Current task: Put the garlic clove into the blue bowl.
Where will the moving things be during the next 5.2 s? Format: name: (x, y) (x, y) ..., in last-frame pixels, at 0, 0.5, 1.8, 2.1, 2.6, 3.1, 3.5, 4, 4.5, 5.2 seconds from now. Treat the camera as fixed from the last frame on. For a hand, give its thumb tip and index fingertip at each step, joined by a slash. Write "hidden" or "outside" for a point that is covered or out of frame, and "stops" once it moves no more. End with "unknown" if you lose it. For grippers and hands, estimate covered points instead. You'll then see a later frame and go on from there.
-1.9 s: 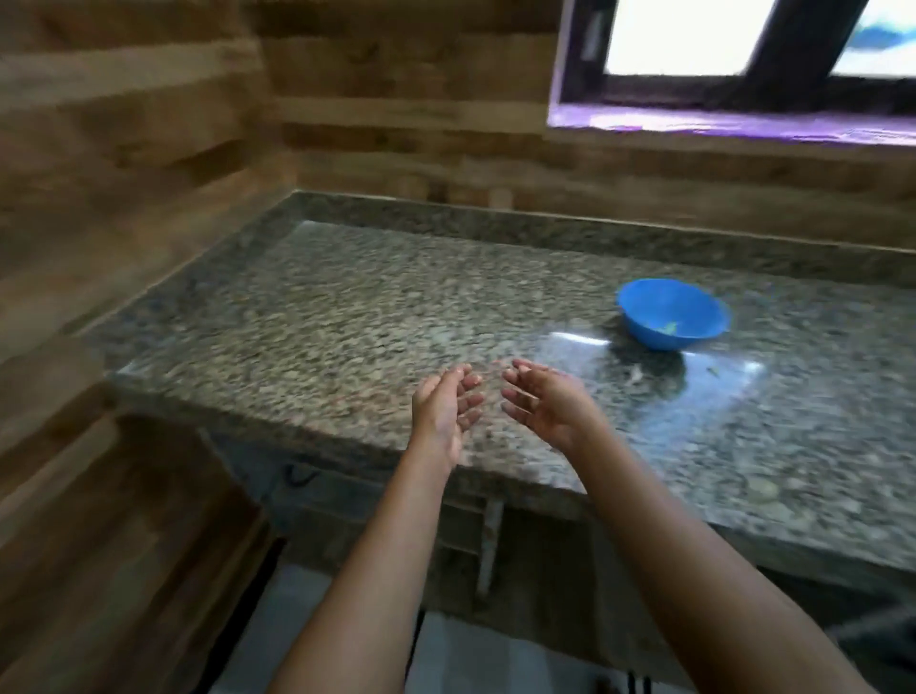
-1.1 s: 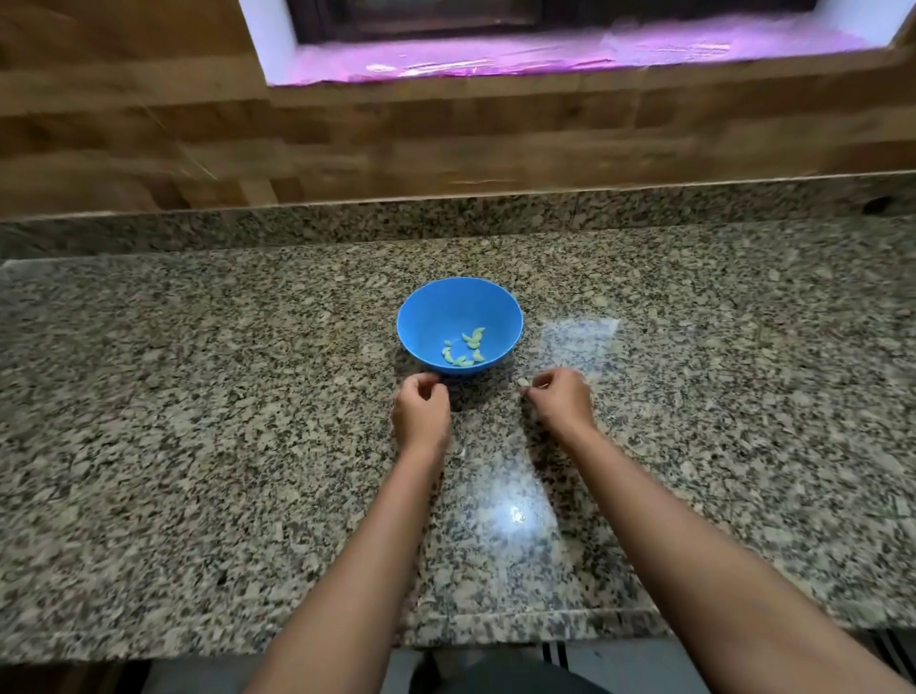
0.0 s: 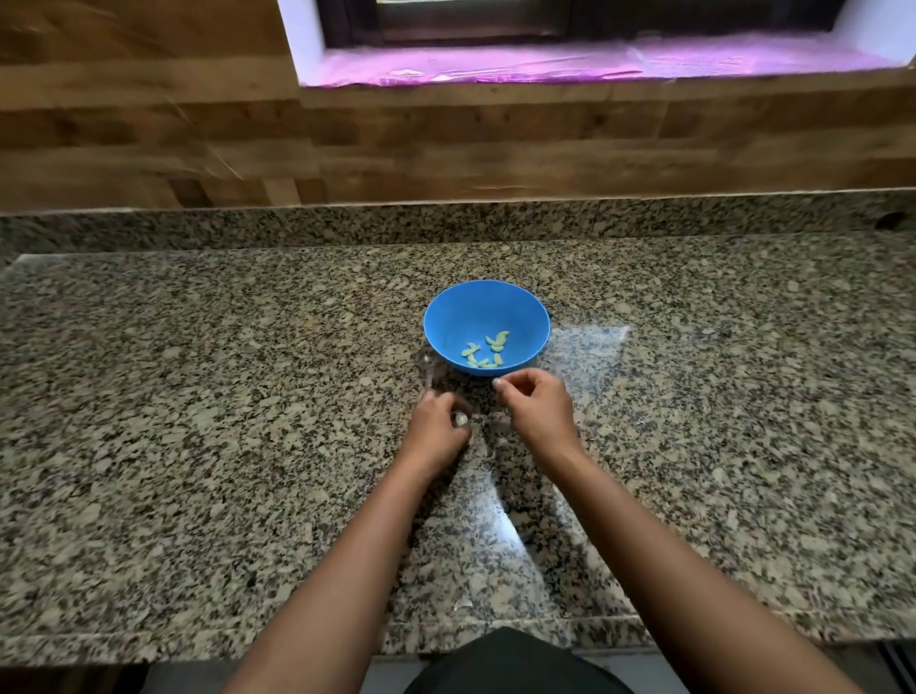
partial garlic bulb: (461, 418) (477, 405) (483, 416) (494, 421) (496, 426) (483, 430) (472, 427) (476, 432) hidden hidden
left hand: (470, 421)/(468, 403) (482, 413)/(479, 393) (482, 410)/(487, 401) (489, 411)/(487, 404) (497, 413)/(495, 410) (475, 417)/(474, 413) (476, 434)/(461, 408) (478, 434)/(467, 411) (514, 428)/(510, 427) (506, 437)/(508, 442)
right hand: (498, 379)/(497, 383) (481, 411)/(476, 416) (480, 413)/(485, 420) (489, 415)/(495, 419) (493, 419)/(498, 423) (521, 430)/(517, 425) (533, 435)/(523, 443) (524, 438)/(520, 441) (521, 436)/(515, 433) (516, 447)/(508, 445)

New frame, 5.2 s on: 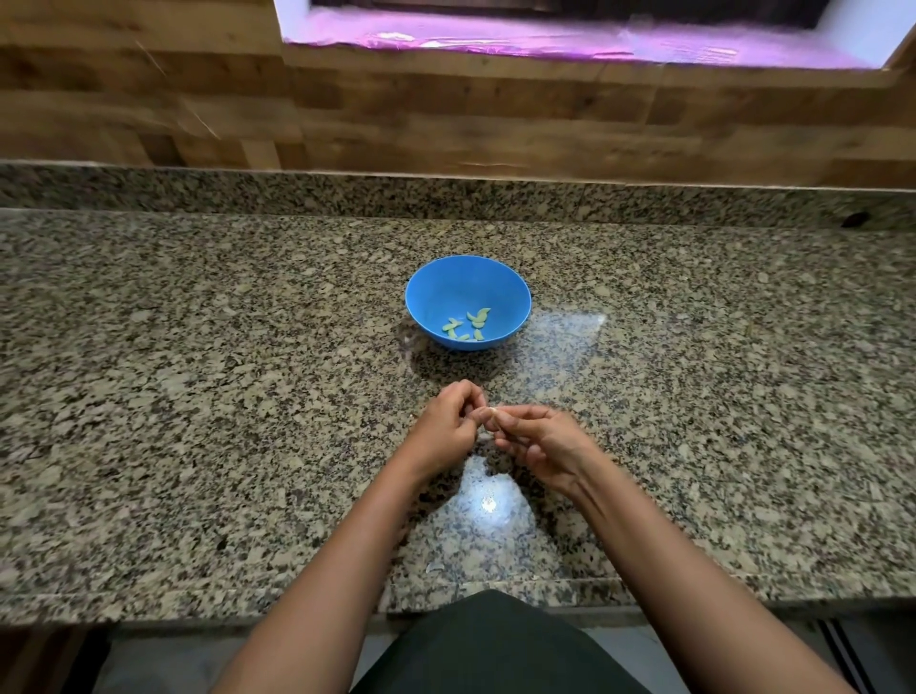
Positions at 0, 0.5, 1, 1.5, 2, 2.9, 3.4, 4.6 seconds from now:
left hand: (484, 409)/(486, 413) (474, 408)/(481, 409) (489, 397)/(487, 403) (491, 401)/(487, 397) (483, 402)/(486, 406) (437, 397)/(445, 397) (485, 411)/(487, 411) (468, 404)/(469, 413)
right hand: (494, 417)/(485, 416) (493, 415)/(485, 414) (496, 405)/(491, 404) (495, 409)/(491, 406) (493, 412)/(489, 407) (499, 400)/(496, 392) (491, 420)/(490, 415) (505, 406)/(501, 402)

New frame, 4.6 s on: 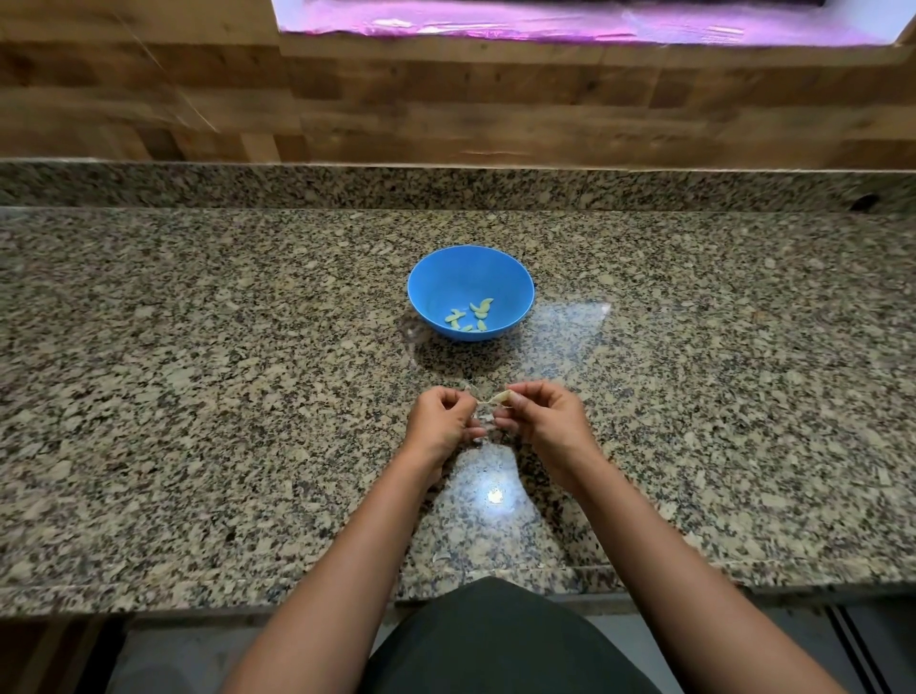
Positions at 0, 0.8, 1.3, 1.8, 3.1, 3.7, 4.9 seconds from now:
left hand: (472, 394)/(473, 404) (487, 398)/(491, 402) (490, 393)/(496, 399) (493, 391)/(495, 395) (486, 393)/(491, 404) (478, 396)/(484, 397) (496, 402)/(499, 399)

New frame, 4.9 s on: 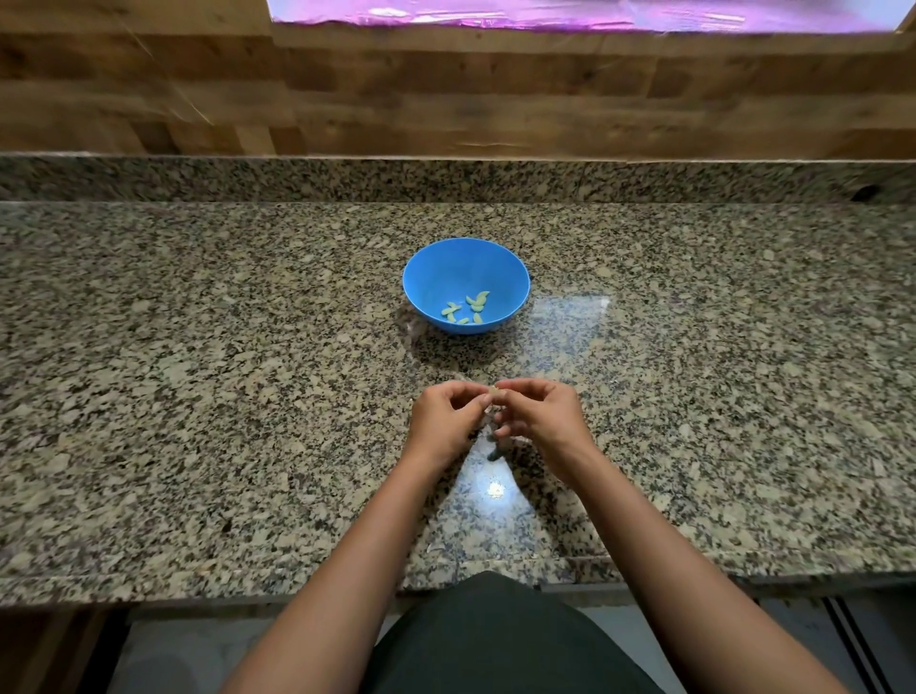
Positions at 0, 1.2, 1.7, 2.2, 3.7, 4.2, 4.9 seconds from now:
garlic clove: (494, 393) (482, 388) (492, 390) (489, 372) (507, 377) (501, 380) (488, 389)
left hand: (491, 395)/(494, 392) (475, 389)/(484, 383) (480, 384)/(485, 392) (478, 369)/(484, 378) (480, 392)/(481, 390) (500, 384)/(498, 379) (485, 387)/(488, 382)
right hand: (494, 394)/(494, 393) (497, 397)/(504, 409) (497, 390)/(497, 394) (501, 378)/(496, 382) (511, 377)/(502, 378) (506, 385)/(498, 376) (525, 395)/(515, 390)

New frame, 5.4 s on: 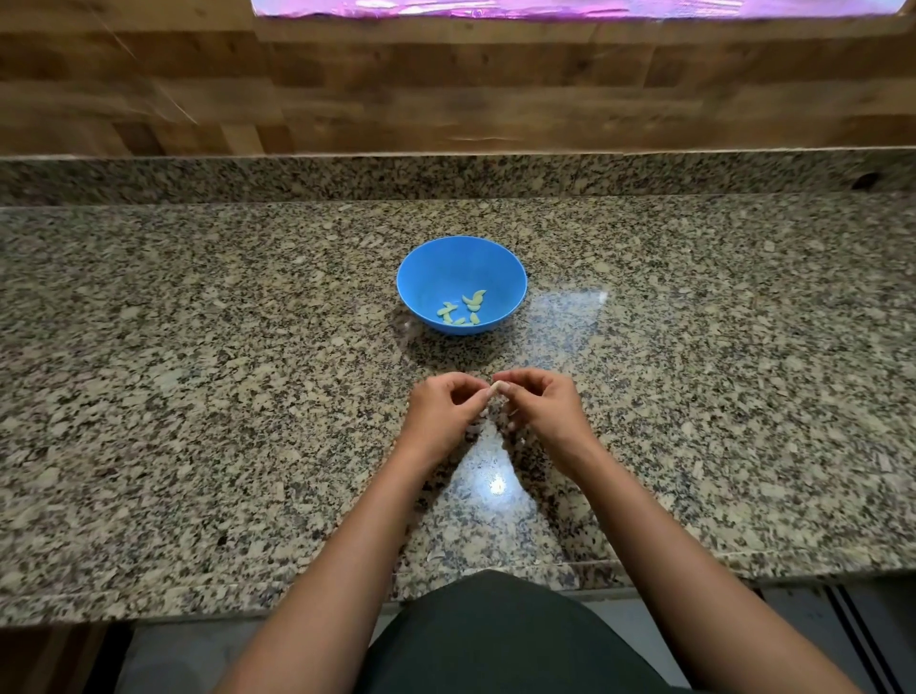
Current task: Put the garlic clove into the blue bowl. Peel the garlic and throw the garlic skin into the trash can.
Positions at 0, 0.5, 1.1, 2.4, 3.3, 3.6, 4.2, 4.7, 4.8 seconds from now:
garlic clove: (495, 386) (499, 387) (515, 369) (506, 354) stops
papery garlic skin: hidden hidden (482, 407) (537, 416) (306, 514) outside outside outside hidden
left hand: (494, 389)/(491, 390) (500, 390)/(499, 397) (468, 387)/(473, 380) (529, 437)/(504, 382) (269, 515)/(265, 498) outside outside outside outside
right hand: (500, 385)/(492, 382) (505, 389)/(495, 385) (520, 372)/(514, 371) (540, 411)/(534, 400) (320, 508)/(312, 512) outside outside outside outside

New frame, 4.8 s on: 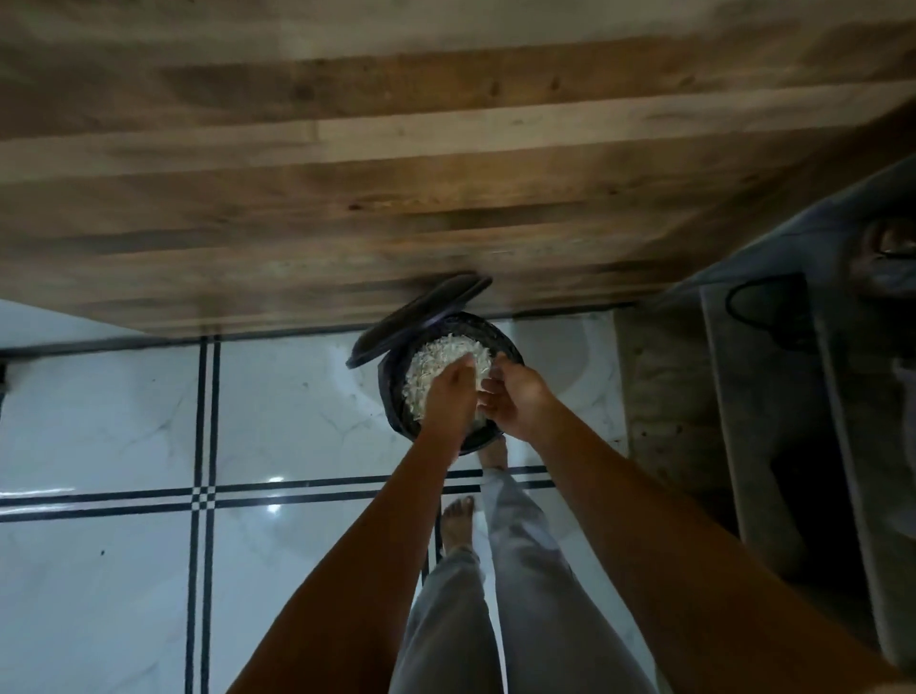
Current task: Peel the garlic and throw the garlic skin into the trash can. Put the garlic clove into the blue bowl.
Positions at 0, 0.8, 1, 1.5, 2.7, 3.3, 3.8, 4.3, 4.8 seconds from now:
left hand: (472, 361)/(484, 360) (523, 330)/(531, 326) (770, 367)/(788, 365) unknown
right hand: (488, 357)/(474, 373) (565, 351)/(555, 341) (841, 449)/(830, 428) unknown

